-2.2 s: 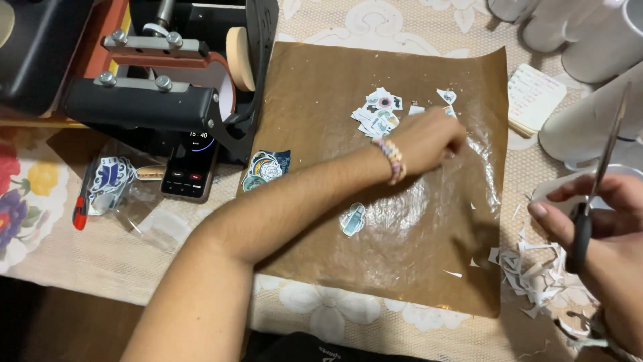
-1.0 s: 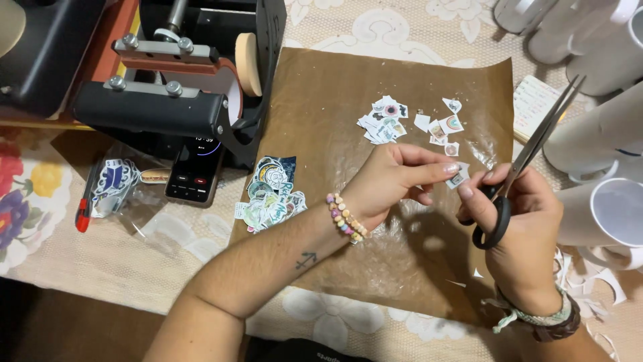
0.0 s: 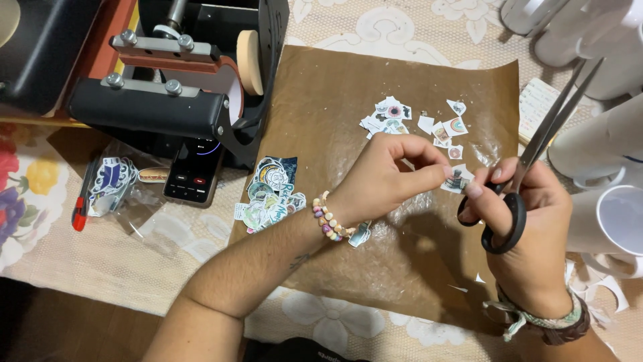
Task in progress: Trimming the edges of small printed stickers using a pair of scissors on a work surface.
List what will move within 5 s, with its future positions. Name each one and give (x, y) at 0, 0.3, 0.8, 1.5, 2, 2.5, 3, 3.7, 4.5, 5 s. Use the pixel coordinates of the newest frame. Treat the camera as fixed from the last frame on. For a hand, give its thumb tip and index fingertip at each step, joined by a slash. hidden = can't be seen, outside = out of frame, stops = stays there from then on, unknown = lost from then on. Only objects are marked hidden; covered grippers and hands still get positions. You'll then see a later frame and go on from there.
black-handled scissors: (517, 177) (526, 177) (503, 177) (454, 199) (452, 198) (453, 197) (451, 198) (458, 198) (459, 208) (453, 225)
small printed sticker: (458, 180) (458, 172) (458, 173) (457, 167) (457, 175) (459, 175) (458, 176) (462, 174) (456, 184) (444, 199)
left hand: (450, 171)/(447, 177) (451, 171)/(440, 176) (454, 172)/(447, 174) (447, 167)/(452, 174) (449, 175)/(455, 175) (452, 179)/(457, 172) (449, 181)/(449, 187) (453, 177)/(456, 181) (449, 186)/(449, 185) (442, 200)/(439, 196)
right hand: (470, 185)/(501, 187) (482, 178)/(509, 180) (456, 189)/(484, 186) (413, 217)/(434, 220) (415, 212)/(435, 220) (416, 211)/(436, 214) (415, 208)/(435, 212) (419, 209)/(440, 220) (424, 229)/(444, 234) (425, 253)/(448, 254)

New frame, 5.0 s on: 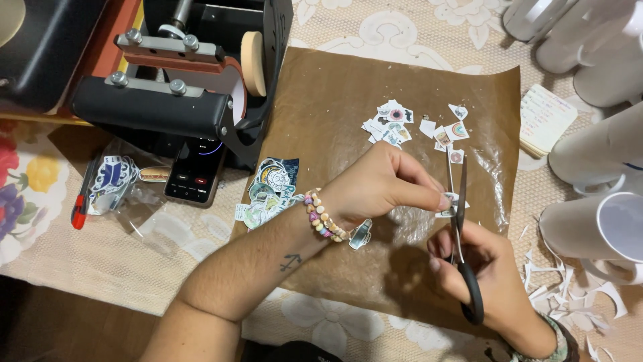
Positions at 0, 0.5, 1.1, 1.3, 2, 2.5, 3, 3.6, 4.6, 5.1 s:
black-handled scissors: (457, 231) (454, 228) (456, 226) (458, 225) (459, 225) (461, 222) (466, 223) (466, 221) (459, 223) (469, 217)
small printed sticker: (449, 205) (447, 206) (449, 204) (451, 205) (453, 210) (457, 210) (469, 209) (468, 206) (452, 200) (466, 192)
left hand: (447, 206)/(444, 201) (445, 207)/(441, 202) (448, 204)/(445, 204) (447, 203)/(447, 203) (459, 198)/(457, 198) (462, 201)/(459, 213) (466, 203)/(464, 212) (466, 202)/(462, 211) (455, 189)/(453, 186) (470, 203)/(462, 220)
right hand: (428, 259)/(452, 260) (427, 258)/(453, 259) (425, 253)/(449, 254) (426, 250)/(445, 252) (427, 248)/(448, 251) (429, 246)/(448, 249) (433, 238)/(449, 246) (434, 236)/(452, 243) (428, 245)/(445, 251) (435, 240)/(454, 248)

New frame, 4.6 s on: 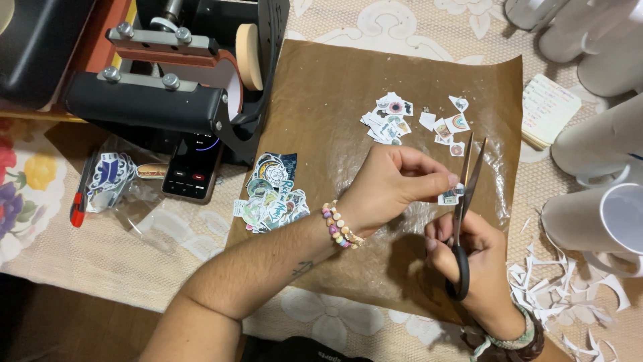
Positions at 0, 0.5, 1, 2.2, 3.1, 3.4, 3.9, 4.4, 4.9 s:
black-handled scissors: (459, 217) (470, 212) (469, 213) (460, 220) (457, 221) (453, 224) (446, 230) (445, 229) (452, 226)
small printed sticker: (452, 194) (466, 186) (465, 193) (455, 194) (451, 196) (445, 198) (437, 205) (436, 204) (444, 203)
left hand: (455, 183)/(453, 180) (470, 198)/(462, 215) (465, 197)/(459, 217) (450, 198)/(448, 194) (443, 198)/(446, 191) (440, 204)/(440, 197) (429, 209)/(426, 207) (429, 207)/(428, 205) (437, 208)/(437, 204)
right hand: (428, 240)/(445, 246) (435, 235)/(454, 243) (432, 234)/(452, 240) (426, 244)/(446, 247) (426, 247)/(446, 252) (424, 253)/(446, 256) (425, 259)/(443, 259) (429, 261)/(445, 260) (432, 258)/(449, 255)

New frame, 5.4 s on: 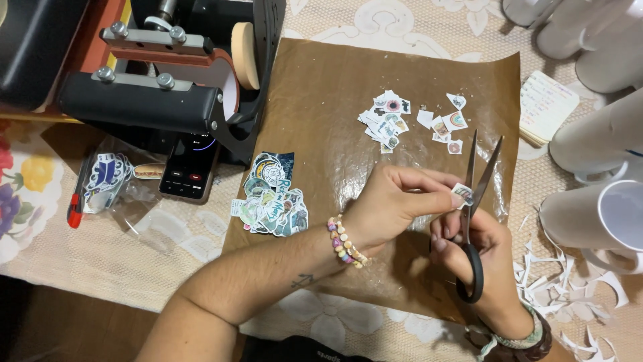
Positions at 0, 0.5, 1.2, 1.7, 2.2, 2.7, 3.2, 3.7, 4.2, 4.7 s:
black-handled scissors: (468, 214) (467, 213) (463, 226) (454, 230) (447, 231) (461, 209) stops
small printed sticker: (463, 194) (463, 195) (450, 205) (440, 210) (432, 213) (456, 183) stops
left hand: (456, 202)/(457, 202) (456, 202)/(453, 207) (442, 210)/(444, 202) (434, 216)/(432, 210) (424, 218)/(424, 210) (455, 188)/(460, 196) (455, 192)/(446, 215) (454, 189)/(441, 215) (453, 190)/(448, 210) (454, 189)/(442, 216)
right hand: (433, 238)/(454, 244) (432, 236)/(453, 244) (433, 252)/(451, 253) (432, 262)/(449, 265) (431, 268)/(446, 269) (430, 233)/(442, 236) (424, 231)/(438, 235) (420, 227)/(436, 232) (420, 227)/(438, 234) (423, 229)/(441, 236)

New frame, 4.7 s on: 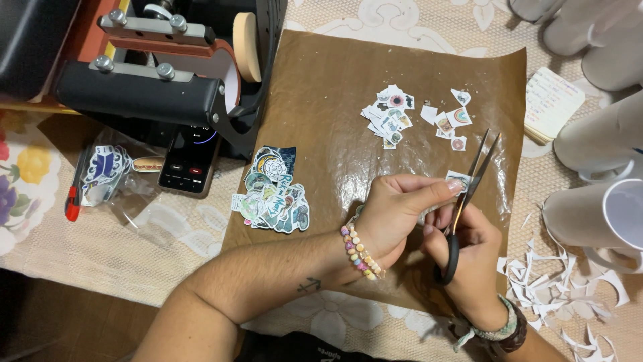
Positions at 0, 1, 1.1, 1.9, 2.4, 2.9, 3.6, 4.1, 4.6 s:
small printed sticker: (457, 182) (464, 185) (462, 184) (443, 186) (464, 177) (460, 186) (459, 187) (448, 190) (446, 195)
left hand: (460, 186)/(447, 213) (463, 191)/(466, 193) (460, 189)/(464, 181) (442, 193)/(439, 185) (460, 182)/(462, 179) (458, 188)/(459, 194) (459, 190)/(458, 199) (445, 190)/(444, 187) (444, 196)/(443, 192)
right hand: (427, 227)/(444, 234) (437, 230)/(452, 234) (437, 231)/(451, 235) (428, 243)/(441, 246) (434, 228)/(445, 232) (429, 225)/(440, 229) (430, 231)/(441, 235) (426, 242)/(439, 246) (424, 240)/(441, 245)

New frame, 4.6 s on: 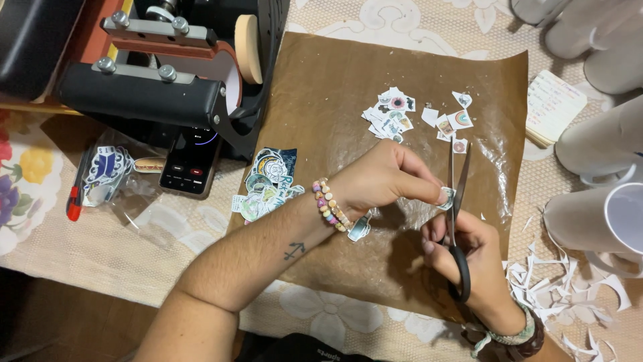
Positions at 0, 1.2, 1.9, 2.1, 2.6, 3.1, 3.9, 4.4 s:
black-handled scissors: (452, 217) (458, 211) (458, 211) (458, 211) (457, 211) (455, 211) (489, 205) (509, 199)
small printed sticker: (446, 197) (454, 195) (453, 191) (452, 189) (448, 185) (445, 183) (450, 182) (449, 220)
left hand: (444, 198)/(443, 194) (451, 194)/(450, 195) (451, 192)/(451, 192) (448, 188)/(448, 188) (446, 181)/(448, 182) (445, 179)/(446, 179) (452, 178)/(452, 175) (452, 218)/(457, 217)
right hand: (424, 243)/(441, 247) (428, 234)/(441, 237) (431, 232)/(444, 237) (431, 232)/(443, 237) (429, 233)/(444, 239) (428, 234)/(443, 240) (451, 213)/(466, 217) (463, 210)/(485, 213)

